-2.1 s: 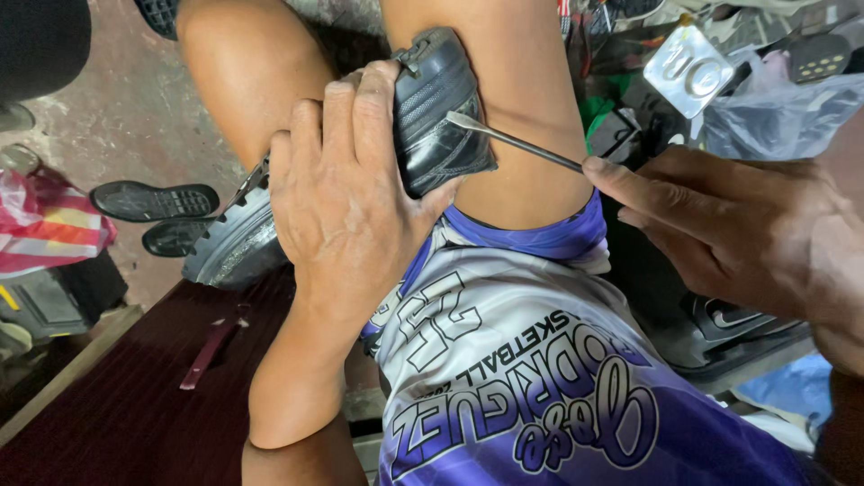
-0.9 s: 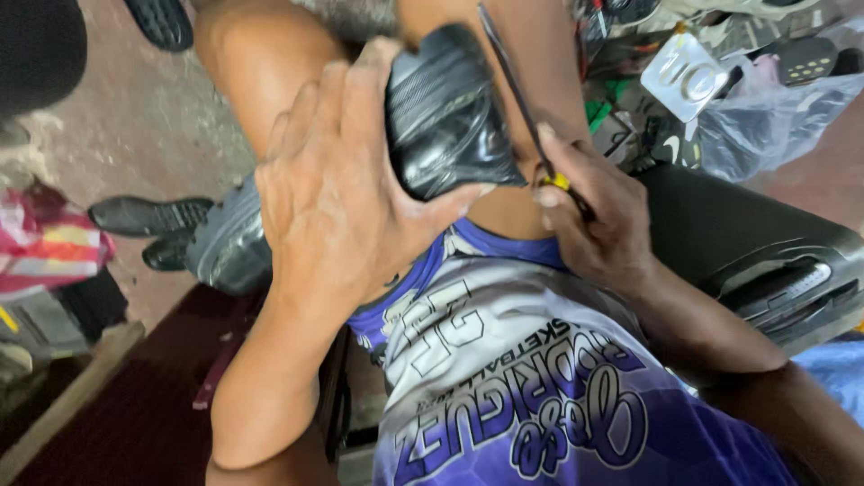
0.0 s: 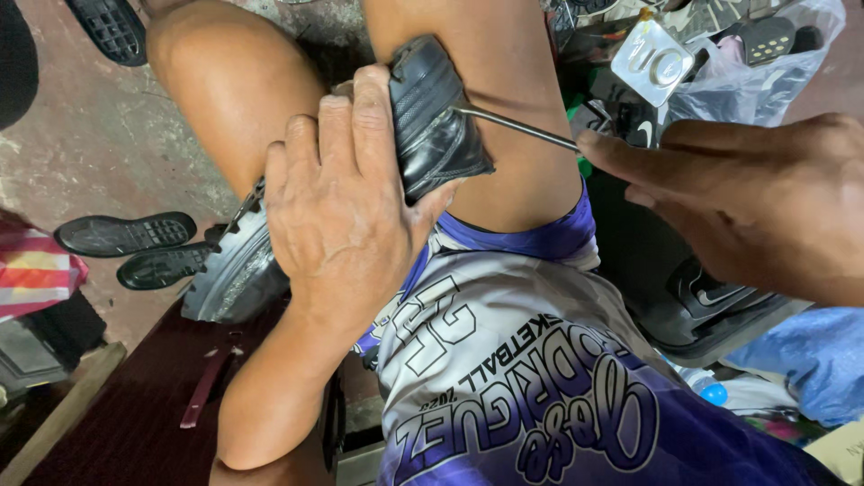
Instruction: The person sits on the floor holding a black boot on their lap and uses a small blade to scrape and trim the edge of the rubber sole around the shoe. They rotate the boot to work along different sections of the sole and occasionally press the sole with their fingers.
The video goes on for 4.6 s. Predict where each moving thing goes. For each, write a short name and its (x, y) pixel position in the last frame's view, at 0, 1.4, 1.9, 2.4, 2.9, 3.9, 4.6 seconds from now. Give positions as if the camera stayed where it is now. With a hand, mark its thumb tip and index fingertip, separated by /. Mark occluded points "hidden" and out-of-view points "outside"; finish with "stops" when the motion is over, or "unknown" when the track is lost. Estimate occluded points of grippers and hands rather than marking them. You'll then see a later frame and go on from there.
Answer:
black lace-up boot with chunky sole: (412, 142) (385, 139) (413, 146) (394, 117) (384, 126) (383, 123) (414, 144)
flathead screwdriver with yellow-black handle: (570, 144) (491, 165) (521, 174) (482, 133) (571, 159) (471, 197) (580, 148)
left hand: (456, 191)/(368, 60) (471, 175)/(389, 19) (436, 186)/(399, 28) (459, 142)/outside (471, 165)/(391, 31) (458, 152)/(385, 26) (476, 190)/(434, 3)
right hand: (647, 207)/(593, 142) (517, 193)/(500, 128) (577, 226)/(541, 166) (541, 184)/(505, 131) (594, 200)/(554, 130) (477, 222)/(460, 160) (534, 242)/(566, 83)

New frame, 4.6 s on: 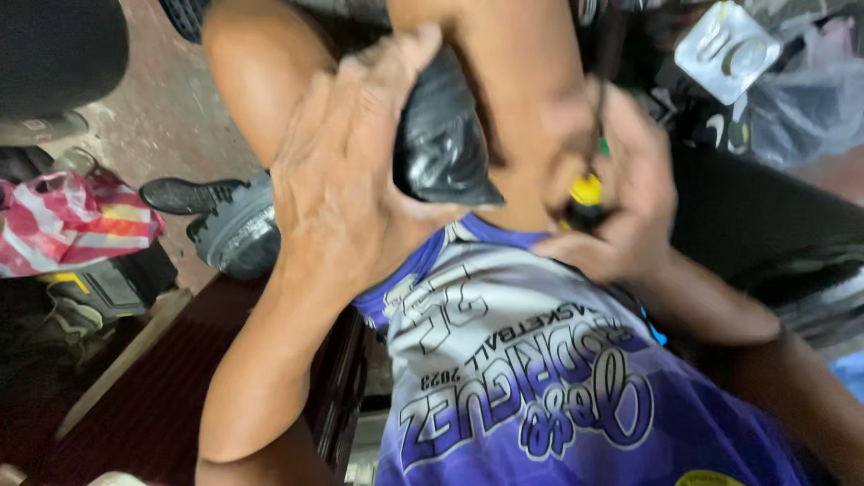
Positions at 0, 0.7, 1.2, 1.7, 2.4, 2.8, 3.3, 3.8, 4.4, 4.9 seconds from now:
black lace-up boot with chunky sole: (410, 149) (371, 149) (398, 131) (393, 127) (390, 119) (429, 110) (411, 111) (409, 110) (386, 122) (394, 134)
flathead screwdriver with yellow-black handle: (591, 155) (534, 131) (545, 121) (495, 128) (508, 119) (553, 120) (508, 93) (519, 159) (677, 148) (504, 108)
left hand: (477, 192)/(422, 20) (454, 175)/(329, 88) (468, 158)/(342, 71) (465, 157)/(341, 65) (458, 154)/(339, 34) (471, 149)/(383, 44) (461, 154)/(351, 9) (448, 136)/(381, 13) (442, 132)/(355, 9) (456, 166)/(372, 44)
right hand: (535, 245)/(585, 86) (561, 174)/(531, 113) (644, 195)/(561, 109) (578, 179)/(503, 107) (549, 169)/(519, 112) (651, 206)/(571, 111) (570, 148)/(517, 83) (519, 169)/(482, 110) (595, 207)/(605, 168) (442, 161)/(444, 2)

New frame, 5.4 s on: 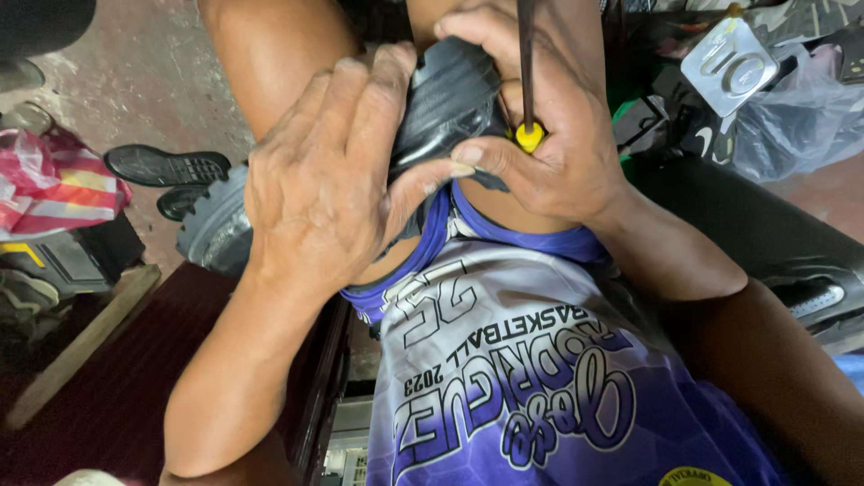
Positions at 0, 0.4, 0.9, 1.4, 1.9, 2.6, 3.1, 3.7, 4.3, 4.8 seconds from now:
black lace-up boot with chunky sole: (412, 138) (410, 134) (433, 124) (380, 259) (374, 223) (445, 251) (429, 205) (424, 246) (420, 234) (420, 223)
flathead screwdriver with yellow-black handle: (528, 108) (530, 112) (535, 106) (571, 126) (482, 219) (515, 181) (497, 248) (508, 268) (481, 234) (481, 239)
left hand: (466, 161)/(396, 50) (474, 165)/(396, 27) (470, 151)/(411, 39) (362, 359)/(267, 121) (329, 150)/(358, 131) (434, 265)/(424, 227) (434, 217)/(421, 187) (434, 433)/(302, 286) (366, 215)/(392, 120) (368, 173)/(393, 107)
right hand: (447, 153)/(463, 34) (464, 155)/(462, 23) (460, 158)/(467, 44) (564, 170)/(471, 33) (474, 291)/(432, 173) (525, 273)/(459, 122) (461, 167)/(431, 122) (459, 211)/(412, 145) (412, 137)/(380, 86) (414, 130)/(380, 111)

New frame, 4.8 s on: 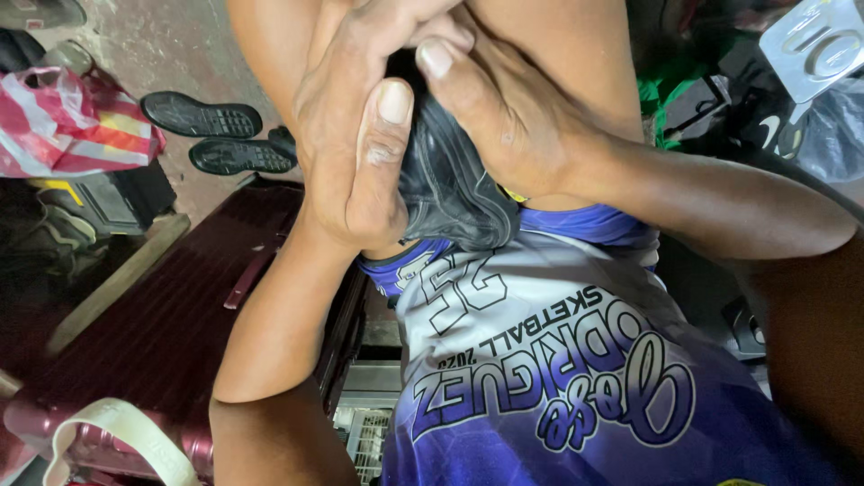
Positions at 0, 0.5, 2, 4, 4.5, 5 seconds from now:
black lace-up boot with chunky sole: (445, 169) (429, 175) (463, 70) outside (446, 196) (406, 253)
flathead screwdriver with yellow-black handle: (510, 194) (458, 52) hidden (698, 150) (535, 177) (474, 113)
left hand: (393, 101)/(426, 28) (252, 332)/(274, 51) (179, 94)/(192, 65) outside (208, 44)/(298, 16) (177, 157)/(322, 122)
right hand: (448, 61)/(413, 44) (472, 119)/(425, 78) outside (610, 205)/(623, 59) (488, 155)/(409, 23) (484, 153)/(445, 72)

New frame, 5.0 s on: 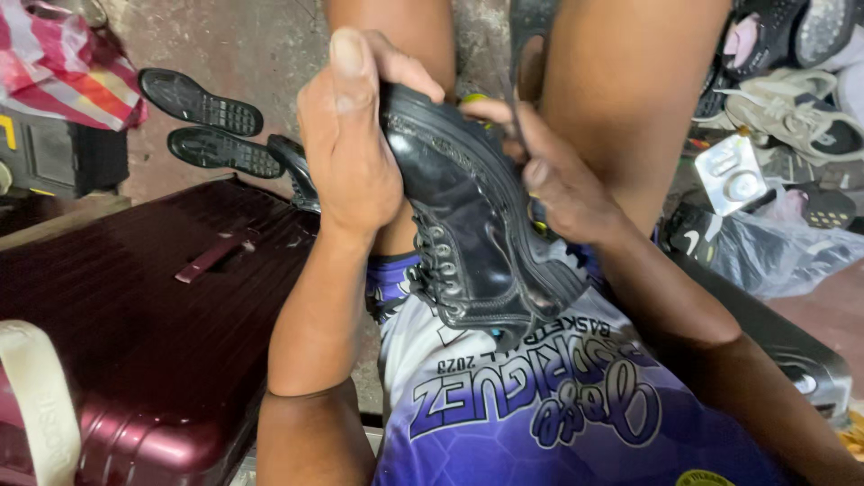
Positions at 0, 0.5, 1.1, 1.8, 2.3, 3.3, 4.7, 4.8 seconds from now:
black lace-up boot with chunky sole: (473, 216) (414, 181) (425, 180) (418, 159) (415, 168) (416, 160) (450, 147) (450, 143)
flathead screwdriver with yellow-black handle: (520, 142) (511, 223) (538, 251) (472, 205) (492, 210) (459, 154) (506, 149) (547, 175)
left hand: (338, 54)/(424, 93) (291, 136)/(385, 111) (324, 147)/(384, 111) (329, 78)/(389, 82) (265, 109)/(338, 44) (328, 61)/(348, 30) (349, 29)/(357, 15) (346, 23)/(357, 13)
right hand: (535, 164)/(493, 112) (531, 249)/(505, 191) (530, 243)/(480, 204) (481, 223)/(465, 171) (503, 233)/(470, 174) (479, 203)/(456, 146) (505, 166)/(455, 95) (514, 164)/(461, 102)

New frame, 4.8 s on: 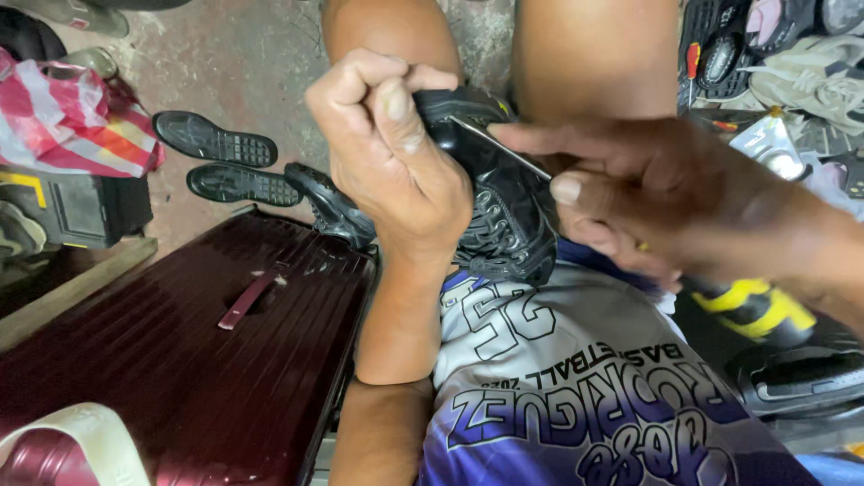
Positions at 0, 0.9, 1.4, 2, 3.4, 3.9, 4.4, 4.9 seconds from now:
black lace-up boot with chunky sole: (497, 189) (520, 199) (481, 191) (481, 195) (467, 237) (469, 232) (460, 217) (478, 194)
flathead screwdriver with yellow-black handle: (594, 205) (641, 225) (600, 230) (561, 234) (542, 247) (518, 268) (504, 257) (485, 237)
left hand: (384, 86)/(390, 69) (450, 95)/(446, 60) (365, 73)/(397, 64) (313, 61)/(348, 55) (452, 291)/(421, 199) (460, 279)/(426, 203) (460, 258)/(405, 183) (459, 242)/(409, 174)
right hand: (559, 198)/(494, 136) (578, 195)/(518, 147) (539, 212)/(509, 153) (598, 315)/(562, 222) (559, 265)/(528, 220) (536, 289)/(498, 238) (508, 271)/(471, 214) (492, 243)/(465, 187)

